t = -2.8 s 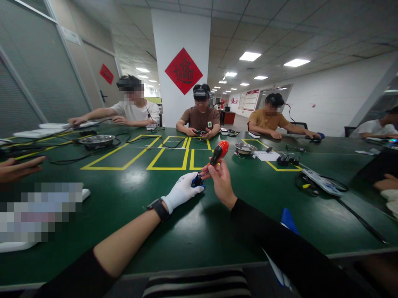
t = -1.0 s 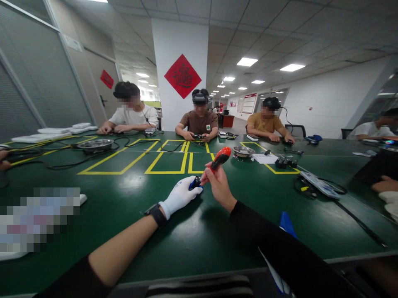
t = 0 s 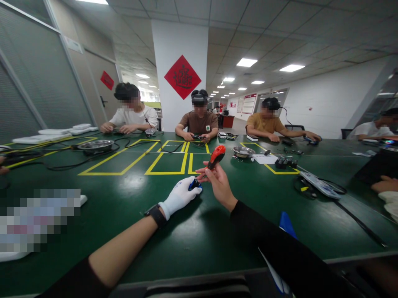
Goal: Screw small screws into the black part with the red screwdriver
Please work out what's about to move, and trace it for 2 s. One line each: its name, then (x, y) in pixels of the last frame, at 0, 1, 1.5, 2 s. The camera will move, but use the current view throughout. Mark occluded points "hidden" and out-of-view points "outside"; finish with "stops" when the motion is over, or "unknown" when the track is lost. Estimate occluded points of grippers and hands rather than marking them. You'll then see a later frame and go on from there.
red and black screwdriver: (212, 163) hidden hidden (252, 178)

